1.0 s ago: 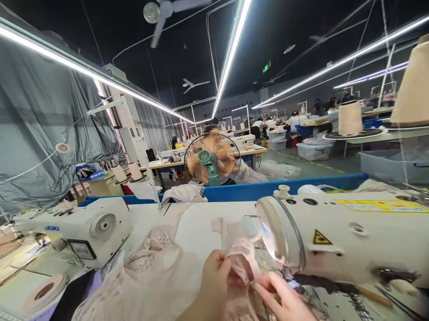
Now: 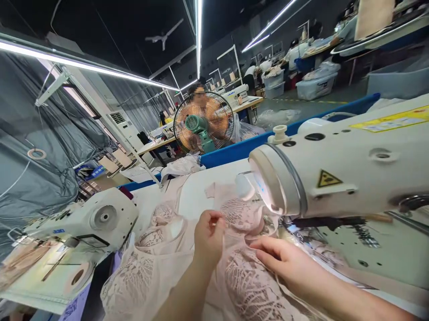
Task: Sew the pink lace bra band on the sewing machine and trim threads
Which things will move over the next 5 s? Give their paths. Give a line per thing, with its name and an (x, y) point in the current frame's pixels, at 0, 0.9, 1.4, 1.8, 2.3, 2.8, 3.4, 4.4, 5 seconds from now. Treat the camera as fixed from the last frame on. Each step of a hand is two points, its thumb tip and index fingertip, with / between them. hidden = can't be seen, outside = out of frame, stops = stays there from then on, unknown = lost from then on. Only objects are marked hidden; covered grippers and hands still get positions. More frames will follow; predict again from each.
pink lace bra garment: (241, 263) (244, 257) (243, 233) (245, 228) (226, 247) (219, 247) (205, 233) (201, 228) (223, 236)
left hand: (227, 221)/(225, 221) (244, 244)/(239, 247) (236, 245)/(237, 247) (243, 256)/(246, 245) (202, 216)/(198, 225) (201, 217)/(197, 225) (189, 211)/(190, 217) (181, 210)/(184, 213) (227, 207)/(228, 206)
right hand: (252, 252)/(247, 255) (248, 261)/(256, 277) unknown

